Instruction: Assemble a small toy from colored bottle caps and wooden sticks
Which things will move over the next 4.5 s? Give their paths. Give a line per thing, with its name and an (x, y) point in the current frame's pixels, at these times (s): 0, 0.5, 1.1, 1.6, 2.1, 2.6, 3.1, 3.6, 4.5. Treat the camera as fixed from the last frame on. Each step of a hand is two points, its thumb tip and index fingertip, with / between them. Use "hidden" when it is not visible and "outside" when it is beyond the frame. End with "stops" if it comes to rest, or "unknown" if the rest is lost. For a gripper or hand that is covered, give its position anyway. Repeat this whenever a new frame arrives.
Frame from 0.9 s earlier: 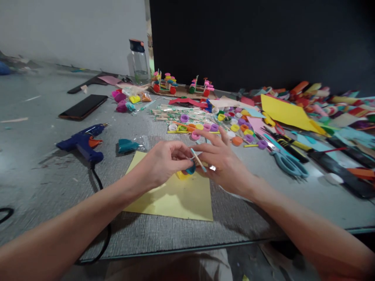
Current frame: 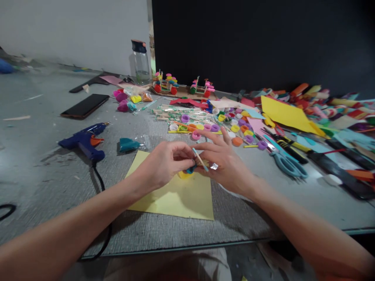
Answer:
teal clay piece: (190, 169) (190, 166) (188, 159) (190, 158) (194, 162) (196, 164) (202, 163) (203, 165) (198, 150)
left hand: (197, 162)/(198, 162) (194, 163)/(195, 164) (191, 156)/(190, 158) (196, 158)/(195, 158) (200, 159)/(197, 159) (201, 163)/(196, 160) (199, 168)/(204, 162) (197, 167)/(204, 164) (197, 151)/(199, 151)
right hand: (194, 167)/(196, 166) (194, 166)/(197, 167) (197, 162)/(199, 163) (216, 154)/(211, 155) (209, 167)/(196, 160) (207, 170)/(200, 161) (213, 164)/(210, 168) (208, 168)/(209, 169) (202, 151)/(203, 149)

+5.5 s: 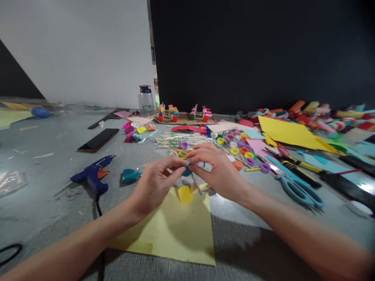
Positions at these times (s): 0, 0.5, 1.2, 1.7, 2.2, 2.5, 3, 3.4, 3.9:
left hand: (185, 168)/(188, 166) (185, 169)/(186, 166) (191, 176)/(191, 178) (190, 174)/(190, 179) (189, 174)/(190, 174) (187, 173)/(187, 173) stops
right hand: (189, 166)/(189, 167) (190, 167)/(192, 171) (191, 165)/(191, 170) (191, 166)/(191, 172) (190, 168)/(190, 172) (190, 169)/(188, 171) (190, 168)/(190, 173) (189, 169)/(190, 174) (187, 171)/(189, 176)

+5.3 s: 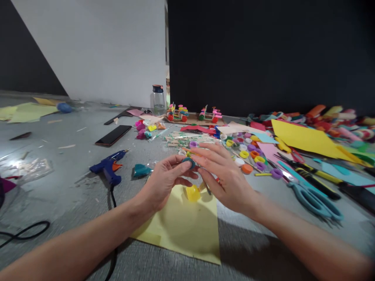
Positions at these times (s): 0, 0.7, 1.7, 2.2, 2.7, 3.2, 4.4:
teal clay piece: (189, 163) (193, 167) (198, 174) (199, 176) (200, 175) (202, 181) (199, 175)
left hand: (194, 162)/(193, 164) (196, 166)/(195, 165) (203, 175)/(201, 174) (205, 178)/(201, 173) (203, 176)/(203, 179) (203, 179)/(202, 183) (197, 178)/(199, 177)
right hand: (201, 169)/(189, 161) (198, 174)/(193, 162) (202, 177)/(197, 168) (204, 177)/(200, 175) (205, 172)/(203, 173) (205, 177)/(197, 177) (203, 176)/(206, 179)

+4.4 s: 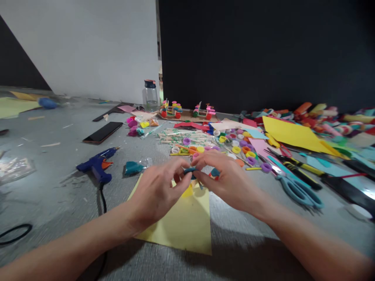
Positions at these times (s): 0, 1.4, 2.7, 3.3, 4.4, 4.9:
left hand: (188, 174)/(191, 173) (187, 160)/(198, 162) (189, 166)/(195, 159) (190, 165)/(198, 160) (195, 169)/(207, 166) (200, 173)/(209, 178)
right hand: (195, 171)/(197, 175) (197, 172)/(196, 179) (194, 177)/(195, 179) (193, 178)/(192, 172) (200, 179)/(198, 182) (200, 180)/(196, 184)

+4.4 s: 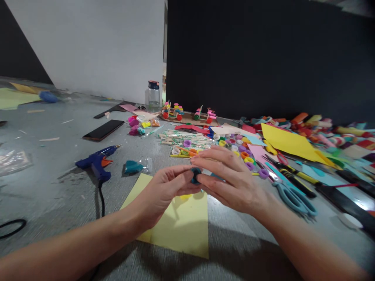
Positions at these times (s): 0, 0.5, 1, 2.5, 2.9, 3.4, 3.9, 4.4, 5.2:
teal clay piece: (196, 176) (194, 180) (190, 179) (193, 177) (192, 177) (192, 180) (192, 177) (193, 178) (191, 193)
left hand: (198, 171)/(209, 169) (202, 175)/(211, 181) (189, 163)/(205, 163) (196, 173)/(207, 176) (200, 178)/(207, 177) (198, 184)/(209, 178) (194, 181)/(201, 183) (193, 182)/(203, 180) (190, 164)/(207, 169)
right hand: (202, 181)/(199, 184) (201, 182)/(198, 185) (196, 185)/(197, 190) (200, 188)/(198, 182) (200, 183)/(197, 172) (199, 183)/(200, 179) (199, 179)/(199, 179) (199, 180)/(197, 178) (196, 183)/(194, 190)

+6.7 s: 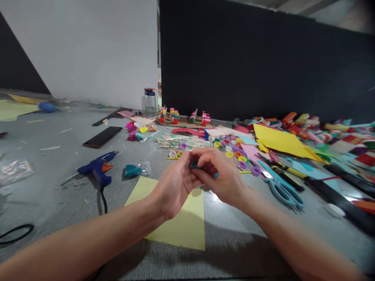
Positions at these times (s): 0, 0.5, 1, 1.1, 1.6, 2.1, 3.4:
teal clay piece: (195, 165) (197, 163) (198, 158) (198, 157) (200, 157) (199, 157) (197, 161)
left hand: (189, 152)/(205, 156) (192, 151)/(202, 149) (203, 165)/(206, 151) (202, 164)/(205, 149) (199, 162)/(207, 149) (199, 162)/(203, 144) (201, 165)/(207, 146)
right hand: (197, 168)/(198, 168) (200, 162)/(196, 164) (201, 158)/(197, 158) (202, 158)/(196, 159) (203, 156)/(197, 161) (204, 157)/(202, 159) (202, 159)/(199, 160)

